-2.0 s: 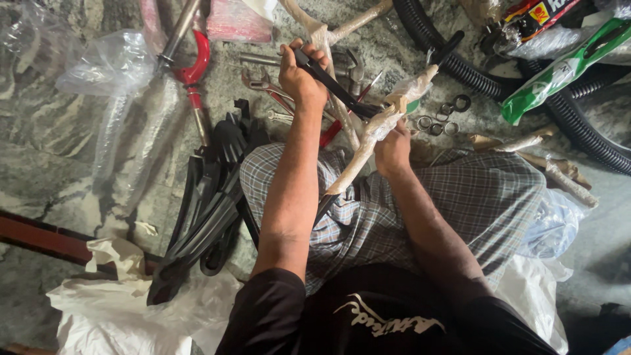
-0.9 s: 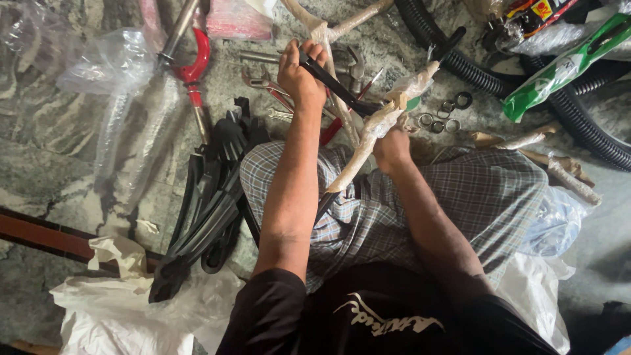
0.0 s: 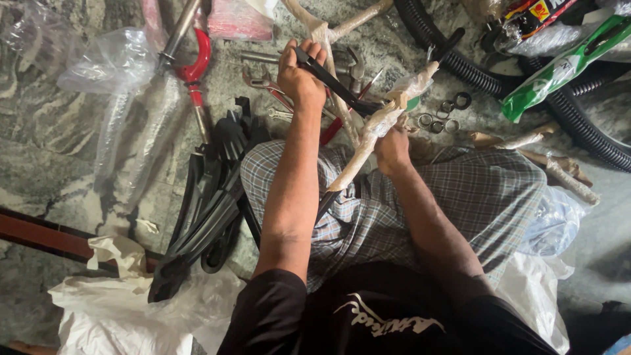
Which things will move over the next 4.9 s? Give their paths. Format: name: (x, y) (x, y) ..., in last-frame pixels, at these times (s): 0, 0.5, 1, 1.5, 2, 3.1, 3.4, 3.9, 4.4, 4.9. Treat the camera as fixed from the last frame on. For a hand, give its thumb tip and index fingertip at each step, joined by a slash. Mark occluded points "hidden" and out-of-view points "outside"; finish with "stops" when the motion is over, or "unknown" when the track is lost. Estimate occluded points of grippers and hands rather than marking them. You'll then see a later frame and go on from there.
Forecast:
wrapped handlebar with black stem: (385, 116) (386, 114) (387, 116) (385, 116) (360, 96) stops
small jar of red grease: hidden hidden hidden hidden (408, 103) (420, 100) (421, 95) (412, 89) stops
green jar lid: (413, 103) (413, 103) (413, 103) (413, 103) (413, 103) (430, 95) (457, 95) (451, 85) (448, 76) (448, 76)
long steel stem bolt: hidden hidden hidden hidden (432, 139) (425, 65) (489, 59) (477, 64) (432, 100) (438, 94)
left hand: (286, 51)/(293, 39) (286, 51)/(292, 39) (286, 50)/(292, 39) (291, 47)/(294, 41) (251, 50)/(254, 49) (413, 108)/(413, 91) (424, 111)/(420, 86) (404, 101)/(401, 77) (411, 103)/(397, 75) (406, 97)/(404, 66)
right hand: (382, 123)/(376, 117) (377, 129)/(377, 118) (379, 123)/(379, 113) (374, 125)/(372, 119) (447, 149)/(443, 145) (412, 100)/(427, 101) (450, 93)/(459, 78) (457, 94)/(467, 82) (445, 123)/(451, 118) (455, 119)/(454, 109)

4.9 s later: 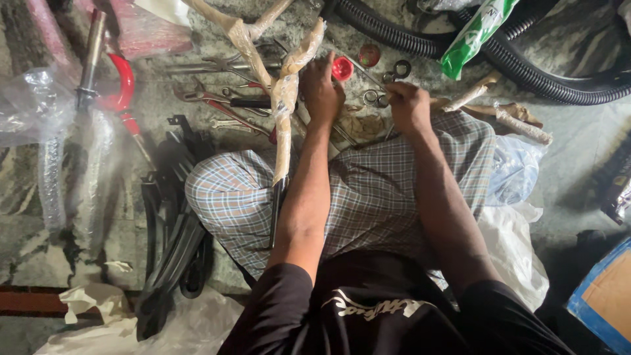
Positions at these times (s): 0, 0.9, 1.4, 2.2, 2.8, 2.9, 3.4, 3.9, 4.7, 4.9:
long steel stem bolt: (367, 74) (376, 63) (378, 60) (378, 62) (380, 62) (380, 64) (380, 66) (332, 111) hidden hidden
small black wedge nut: hidden hidden hidden hidden hidden hidden (337, 115) (192, 76) hidden hidden
left hand: (341, 83)/(327, 53) (348, 73)/(333, 47) (348, 75)/(335, 48) (349, 76)/(335, 49) (345, 78)/(328, 52) (341, 82)/(329, 57) (342, 118)/(346, 103) (203, 71)/(193, 66) (187, 99)/(180, 94) (185, 106)/(175, 103)
right hand: (390, 94)/(386, 85) (401, 78)/(397, 69) (406, 73)/(401, 67) (406, 74)/(396, 63) (401, 74)/(400, 68) (402, 74)/(399, 68) (403, 77)/(399, 70) (363, 119)/(355, 110) (291, 127)/(286, 106) (287, 119)/(282, 108)

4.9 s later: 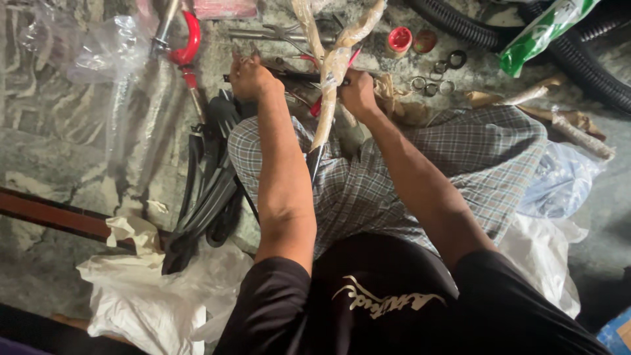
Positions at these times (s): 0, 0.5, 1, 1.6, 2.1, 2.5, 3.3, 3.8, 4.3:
wrapped handlebar with black stem: (335, 67) (416, 68) (436, 91) (415, 98) (411, 101) stops
left hand: (244, 60)/(236, 56) (265, 51)/(264, 48) (299, 46)/(302, 41) (304, 46)/(306, 42) (309, 48)/(311, 43) (310, 48)/(312, 42) (309, 48)/(310, 43) stops
right hand: (336, 87)/(334, 75) (378, 75)/(385, 61) (391, 88)/(399, 75) (378, 107)/(382, 94) (394, 99)/(396, 97) (396, 100)/(397, 98) (400, 99)/(396, 102) (399, 98)/(395, 97) (399, 100)/(395, 96)

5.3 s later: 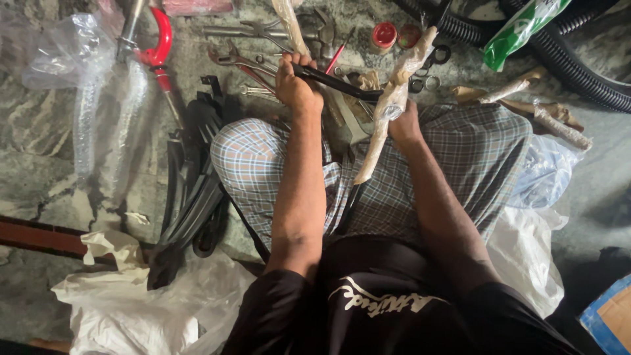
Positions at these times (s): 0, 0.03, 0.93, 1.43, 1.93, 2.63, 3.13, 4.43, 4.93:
left hand: (282, 59)/(286, 51) (282, 60)/(287, 52) (286, 58)/(293, 52) (286, 58)/(292, 51) (288, 58)/(292, 51) (291, 58)/(296, 52) (289, 59)/(296, 53) (292, 57)/(299, 52) (295, 58)/(299, 53)
right hand: (384, 100)/(380, 97) (385, 99)/(381, 97) (392, 94)/(386, 90) (393, 99)/(385, 99) (391, 102)/(383, 106) (393, 100)/(387, 112) (393, 101)/(383, 112) (400, 97)/(392, 97) (395, 103)/(391, 106)

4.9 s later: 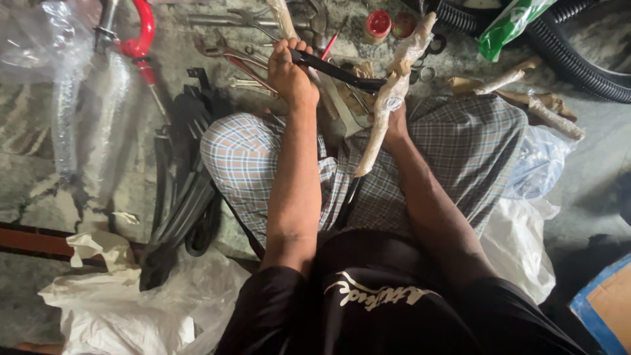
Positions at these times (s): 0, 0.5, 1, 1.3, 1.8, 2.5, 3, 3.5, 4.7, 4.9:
wrapped handlebar with black stem: (393, 91) (394, 92) (395, 93) (394, 93) (398, 95) (398, 85) (311, 45) (238, 40) hidden hidden
left hand: (283, 49)/(287, 43) (279, 47)/(285, 41) (281, 48)/(287, 43) (281, 47)/(288, 42) (285, 48)/(290, 42) (275, 44)/(284, 38) (180, 20)/(197, 13) (112, 23)/(138, 16) unknown
right hand: (386, 95)/(381, 98) (384, 94)/(377, 97) (386, 93)/(379, 96) (386, 87)/(381, 104) (387, 85)/(379, 103) (386, 87)/(385, 85) (310, 76)/(303, 66) (281, 69)/(275, 59) (359, 65)/(355, 64) (343, 84)/(343, 76)

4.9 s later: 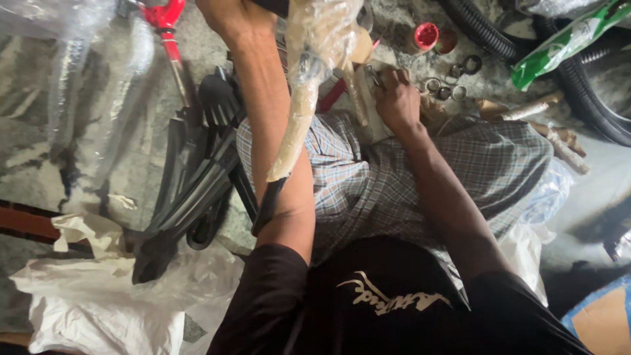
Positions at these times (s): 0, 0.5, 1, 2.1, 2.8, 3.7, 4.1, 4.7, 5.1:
wrapped handlebar with black stem: hidden (329, 40) (341, 43) (342, 24) (348, 26) (357, 37) (359, 46) (354, 42) (360, 48)
steel ring spanner: (383, 89) (390, 88) (438, 28) hidden outside outside (504, 6) outside outside
right hand: (381, 90)/(384, 82) (386, 90)/(386, 88) (384, 62)/(383, 60) (393, 50)/(383, 49) (397, 37)/(408, 28) (375, 84)/(369, 93) (419, 55)/(430, 55) (403, 50)/(395, 30) (365, 83)/(354, 84)

